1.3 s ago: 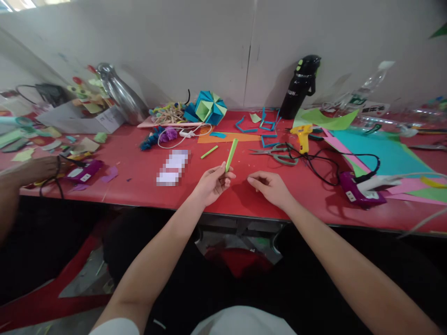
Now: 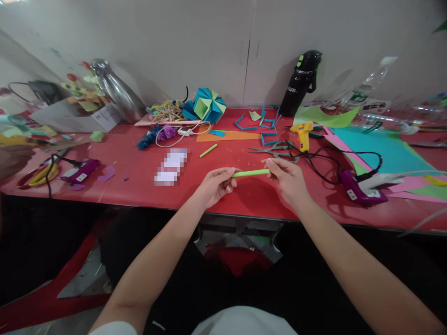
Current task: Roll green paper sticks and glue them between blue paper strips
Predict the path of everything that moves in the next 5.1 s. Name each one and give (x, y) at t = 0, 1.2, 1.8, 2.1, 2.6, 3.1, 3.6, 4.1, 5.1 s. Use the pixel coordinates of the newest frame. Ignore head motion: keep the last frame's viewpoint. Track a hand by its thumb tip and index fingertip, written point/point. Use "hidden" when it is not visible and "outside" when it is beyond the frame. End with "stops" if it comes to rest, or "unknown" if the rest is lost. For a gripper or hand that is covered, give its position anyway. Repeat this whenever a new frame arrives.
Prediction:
rolled green paper stick: (251, 173) (224, 148) (253, 174) (251, 184) (230, 154) (219, 146) (240, 176) (216, 147) (228, 150)
left hand: (234, 170)/(239, 172) (217, 156)/(222, 160) (239, 175)/(243, 183) (238, 180)/(240, 181) (219, 160)/(221, 160) (211, 154)/(217, 159) (228, 173)/(227, 182) (208, 155)/(206, 150) (216, 156)/(219, 160)
right hand: (268, 162)/(264, 161) (262, 167)/(258, 169) (257, 169)/(255, 171) (270, 161)/(266, 162) (273, 159)/(269, 163) (278, 157)/(276, 167) (287, 153)/(285, 165) (285, 155)/(284, 167) (275, 160)/(274, 169)

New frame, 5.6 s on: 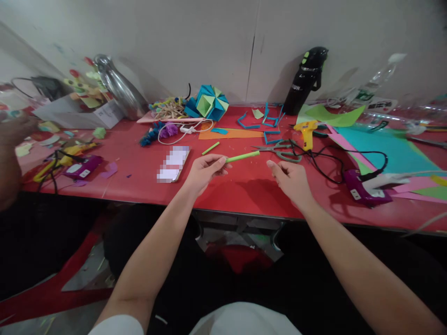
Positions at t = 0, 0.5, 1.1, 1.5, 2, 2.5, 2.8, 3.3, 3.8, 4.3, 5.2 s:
rolled green paper stick: (242, 157) (247, 167) (249, 177) (248, 175) (249, 176) (250, 175) (251, 177) (247, 174) (243, 171) (238, 154) (247, 172)
left hand: (225, 160)/(227, 159) (232, 164)/(234, 168) (246, 180)/(244, 174) (241, 173)/(242, 177) (241, 173)/(243, 177) (241, 174)/(243, 175) (241, 177)/(244, 171) (246, 187)/(246, 184) (239, 178)/(249, 167) (226, 161)/(229, 155) (237, 173)/(241, 170)
right hand: (271, 164)/(277, 179) (260, 175)/(258, 164) (254, 181)/(250, 179) (256, 176)/(250, 174) (258, 174)/(251, 173) (262, 167)/(258, 165) (267, 164)/(266, 171) (246, 189)/(240, 174) (273, 163)/(270, 173) (271, 162)/(268, 166) (257, 173)/(258, 172)

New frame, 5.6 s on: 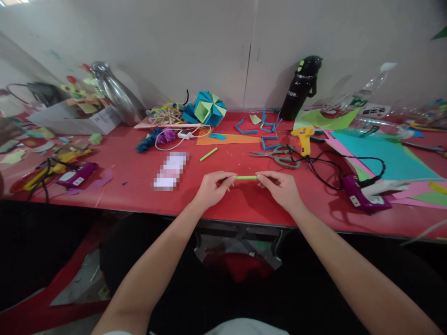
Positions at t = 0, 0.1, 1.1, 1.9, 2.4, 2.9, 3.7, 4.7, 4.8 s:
rolled green paper stick: (245, 178) (245, 179) (241, 183) (218, 160) (209, 156) (208, 156) stops
folded blue paper strip: (266, 143) (266, 143) (266, 143) (266, 143) (266, 143) (266, 143) (254, 139) (211, 170) (204, 165)
left hand: (234, 178)/(237, 177) (234, 178)/(238, 177) (241, 184)/(240, 186) (212, 164)/(213, 160) (209, 159)/(205, 167) (209, 166)/(210, 164) (210, 164)/(214, 159) (217, 162)/(217, 160) (212, 158)/(211, 156)
right hand: (260, 176)/(257, 176) (259, 176)/(257, 177) (253, 181)/(255, 184) (263, 172)/(259, 170) (261, 174)/(257, 173) (259, 177)/(255, 177) (250, 146)/(248, 149) (248, 138)/(246, 141) (249, 136)/(246, 139)

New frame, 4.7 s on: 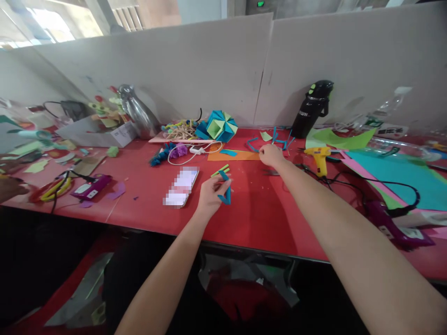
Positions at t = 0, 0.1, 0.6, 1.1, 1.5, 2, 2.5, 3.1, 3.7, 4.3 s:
rolled green paper stick: (223, 173) (223, 173) (223, 173) (223, 173) (223, 173) (223, 173) (223, 173) (224, 176) (231, 177) (272, 199)
folded blue paper strip: (225, 188) (218, 183) (219, 182) (248, 204) (250, 205) (249, 207) (252, 208) (213, 192) (221, 193) (243, 201)
folded blue paper strip: (254, 147) (258, 146) (276, 181) (270, 200) (268, 201) (267, 199) (271, 208) stops
left hand: (232, 180)/(231, 178) (227, 177)/(225, 173) (224, 178)/(223, 176) (240, 194)/(243, 191) (248, 197)/(247, 192) (239, 197)/(246, 187) (254, 201)/(257, 195) (216, 182)/(214, 181) (223, 183)/(225, 184) (249, 191)/(249, 192)
right hand: (261, 154)/(258, 157) (261, 153)/(259, 155) (277, 187)/(275, 181) (279, 212)/(272, 205) (275, 225)/(270, 216) (276, 226)/(271, 214) (273, 200)/(273, 198) (272, 201)/(272, 201) (274, 199)/(272, 201) (275, 198)/(270, 196)

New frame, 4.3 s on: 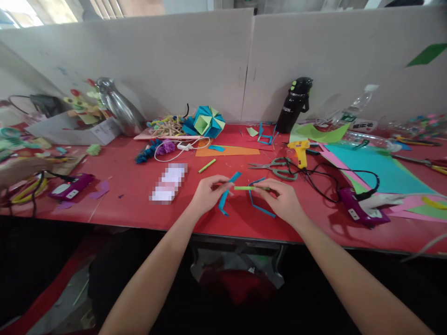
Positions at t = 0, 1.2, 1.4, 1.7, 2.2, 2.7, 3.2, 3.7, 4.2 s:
rolled green paper stick: (248, 188) (245, 188) (244, 189) (241, 185) (240, 187) (239, 189) stops
folded blue paper strip: (226, 194) (235, 199) (233, 201) (226, 191) (225, 190) (226, 194) (224, 196) stops
folded blue paper strip: (253, 199) (253, 199) (253, 199) (253, 199) (253, 187) (249, 196) stops
left hand: (233, 184)/(234, 185) (240, 192)/(238, 185) (239, 191)/(238, 187) (230, 185)/(227, 182) (229, 186)/(227, 183) (228, 188)/(227, 185) (226, 190)/(227, 188) (226, 190)/(226, 188) (224, 190)/(223, 191)
right hand: (257, 190)/(253, 188) (256, 191)/(253, 191) (254, 192)/(251, 192) (254, 195)/(256, 194) (267, 204)/(265, 202) (253, 201)/(257, 215) (246, 197)/(250, 187) (248, 195)/(251, 188) (251, 191)/(248, 191)

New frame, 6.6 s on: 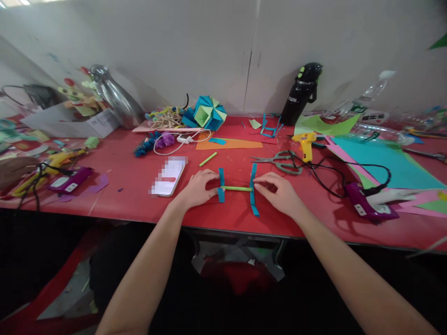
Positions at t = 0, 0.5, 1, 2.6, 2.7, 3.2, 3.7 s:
folded blue paper strip: (253, 190) (245, 195) stops
yellow hot glue gun: (305, 143) (305, 143) (320, 128) (240, 175) stops
right hand: (257, 185)/(252, 183) (307, 153)/(312, 156) (307, 140)/(306, 138) (242, 187)/(235, 182) (242, 187)/(236, 182) (239, 186)/(236, 181) (239, 186)/(243, 186)

